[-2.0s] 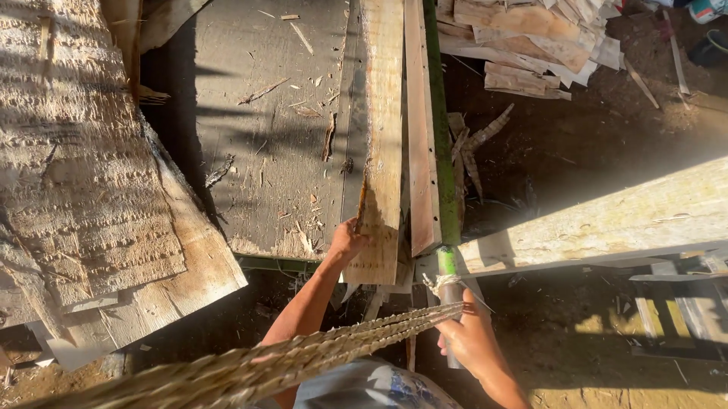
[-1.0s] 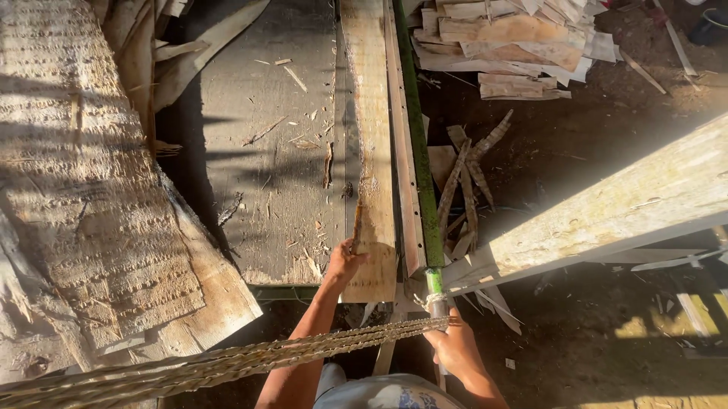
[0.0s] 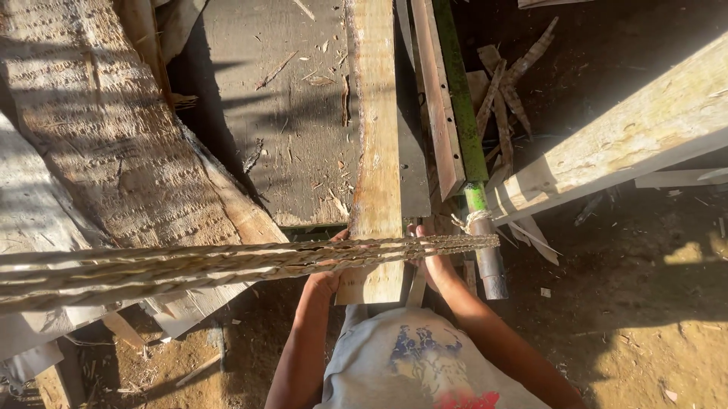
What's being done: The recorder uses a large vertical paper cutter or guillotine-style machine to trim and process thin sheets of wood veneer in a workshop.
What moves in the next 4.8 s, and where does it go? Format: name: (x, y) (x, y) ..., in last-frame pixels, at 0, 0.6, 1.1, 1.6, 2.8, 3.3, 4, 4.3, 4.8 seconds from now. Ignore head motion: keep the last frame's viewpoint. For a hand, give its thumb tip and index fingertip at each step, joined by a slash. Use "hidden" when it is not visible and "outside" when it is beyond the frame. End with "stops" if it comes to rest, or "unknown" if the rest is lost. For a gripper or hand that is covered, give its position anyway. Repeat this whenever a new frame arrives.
green guillotine blade arm with handle: (452, 102) (452, 102) (452, 102) (452, 102) (429, 62) (428, 62) (432, 65) (430, 70) (427, 74)
long pale veneer strip: (378, 136) (377, 119) (367, 136) (376, 139) (409, 130) (403, 119) (405, 132) (407, 132) (403, 127)
left hand: (356, 243)/(351, 229) (416, 211)/(381, 183) (384, 210)/(360, 188) (393, 222)/(368, 192) (408, 269)/(396, 245) (407, 259)/(397, 237) (410, 267)/(402, 246) (409, 257)/(400, 236) (407, 251)/(398, 230)
right hand: (423, 237)/(413, 240) (406, 270)/(408, 254) (414, 268)/(430, 245) (422, 285)/(433, 256) (468, 271)/(476, 243) (472, 263)/(478, 234) (480, 269)/(489, 231) (473, 264)/(484, 229) (469, 261)/(478, 238)

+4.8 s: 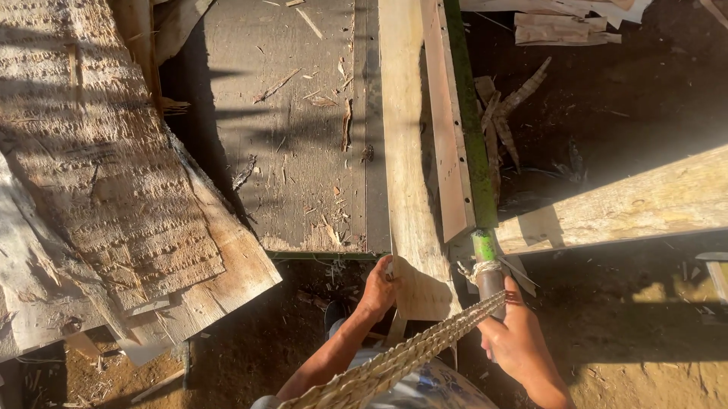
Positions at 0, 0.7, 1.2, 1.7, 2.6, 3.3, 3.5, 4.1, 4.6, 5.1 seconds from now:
green guillotine blade arm with handle: (457, 125) (453, 129) (451, 142) (449, 147) (446, 151) (466, 134) stops
long pale veneer strip: (407, 153) (415, 134) (411, 142) (412, 147) (409, 154) (392, 172) (390, 153) (356, 146) (338, 194) (319, 180)
narrow veneer offcut: hidden hidden hidden hidden hidden hidden hidden hidden (426, 162) (426, 216)
left hand: (402, 282)/(393, 258) (406, 242)/(398, 217) (403, 242)/(396, 208) (403, 239)/(393, 205) (396, 244)/(392, 208) (383, 293)/(384, 275) (379, 261)/(380, 264) (334, 212)/(326, 196) (258, 355)/(264, 343) (285, 278)/(282, 266)
right hand: (473, 310)/(482, 284) (462, 309)/(476, 287) (459, 307)/(473, 286) (461, 310)/(477, 287) (459, 311)/(470, 296) (424, 291)/(428, 268) (408, 287)/(417, 271) (359, 325)/(359, 296) (389, 196)/(390, 169) (368, 284)/(367, 290)

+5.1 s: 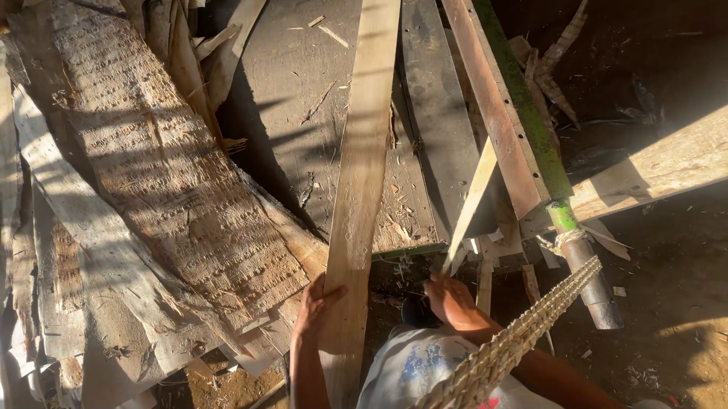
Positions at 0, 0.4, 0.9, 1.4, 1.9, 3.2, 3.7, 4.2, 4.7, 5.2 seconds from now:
green guillotine blade arm with handle: (514, 114) (514, 114) (514, 114) (514, 114) (514, 114) (510, 90) (497, 88) (488, 91) (481, 110) (493, 111)
long pale veneer strip: (359, 187) (359, 188) (345, 204) (103, 277) (302, 127) (441, 130) (438, 132) (437, 142) (437, 143) (444, 116)
narrow veneer offcut: (473, 202) (565, 315) hidden hidden hidden hidden hidden hidden hidden hidden
left hand: (347, 288)/(340, 276) (342, 258)/(331, 231) (228, 358)/(185, 342) (277, 393)/(249, 364) (330, 164)/(317, 159) (460, 256)/(440, 220) (467, 302)/(447, 262) (462, 313)/(446, 273) (459, 287)/(440, 250) (448, 228)/(435, 192)
right hand: (427, 280)/(427, 286) (453, 296)/(449, 260) (360, 192)/(353, 195) (114, 277)/(133, 250) (415, 247)/(429, 206) (564, 293)/(565, 260) (579, 297)/(579, 245) (564, 296)/(568, 245) (542, 293)/(553, 238) (541, 291)/(561, 242)

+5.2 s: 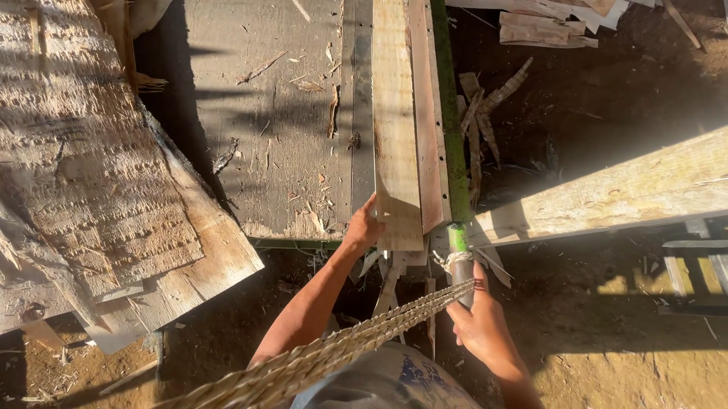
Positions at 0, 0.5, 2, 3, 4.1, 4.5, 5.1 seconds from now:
green guillotine blade arm with handle: (438, 119) (431, 128) (435, 136) (444, 118) stops
long pale veneer strip: (396, 119) (393, 122) (374, 136) (368, 121) (377, 226) (345, 227) outside
left hand: (379, 228)/(373, 191) (374, 212)/(370, 177) (352, 239)/(349, 210) (372, 260)/(370, 260) (362, 224)/(360, 207) (308, 270)/(289, 244) outside
right hand: (448, 298)/(474, 256) (438, 292)/(463, 253) (444, 294)/(452, 272) (403, 285)/(393, 284) outside/(443, 392) (438, 367)/(439, 350) (254, 363)/(251, 347)

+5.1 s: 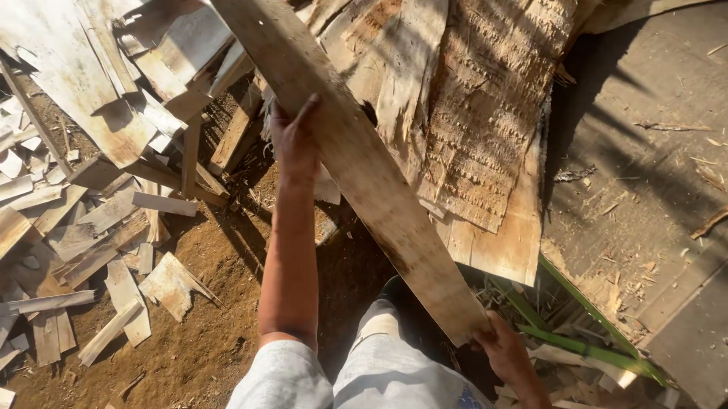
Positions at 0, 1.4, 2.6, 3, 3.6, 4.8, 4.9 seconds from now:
short pointed veneer piece with bark edge: hidden hidden (599, 311) (586, 323) (704, 338) (594, 212) (591, 207)
left hand: (315, 100)/(293, 83) (584, 392)/(587, 378) (435, 362)/(432, 354) unknown
right hand: (473, 329)/(472, 315) (531, 383)/(530, 380) (539, 336)/(558, 343) (549, 345)/(556, 358) (646, 386)/(640, 379) (540, 362)/(535, 353) (547, 359)/(542, 351)

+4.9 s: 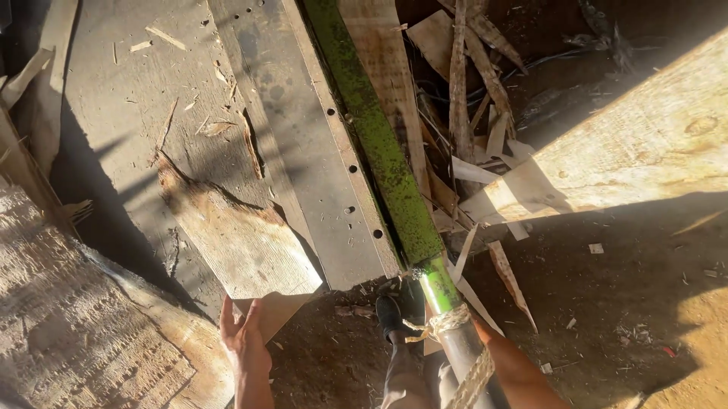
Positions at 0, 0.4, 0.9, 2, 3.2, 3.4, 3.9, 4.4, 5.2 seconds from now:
green guillotine blade arm with handle: (370, 131) (370, 131) (370, 131) (370, 131) (393, 50) (388, 56) (392, 52) (386, 61) (408, 86)
short pointed veneer piece with bark edge: (241, 244) (226, 246) (226, 310) (204, 322) stops
wide notched veneer sheet: (383, 80) (381, 77) (430, 112) outside (270, 121) (271, 117) (299, 138) (291, 150) (309, 151)
left hand: (258, 301)/(227, 294) (248, 307)/(222, 304) (305, 294)/(280, 274) outside (295, 216)/(267, 187) (306, 219)/(277, 192) (338, 274)/(311, 249) (342, 289)/(314, 258) (365, 289)/(333, 257)
right hand: (438, 267)/(431, 261) (445, 265)/(444, 260) (527, 289)/(528, 281) (547, 366)/(554, 309) (549, 309)/(530, 281) (526, 366)/(508, 315) (500, 380)/(500, 325) (491, 405)/(486, 344) (498, 393)/(496, 334)

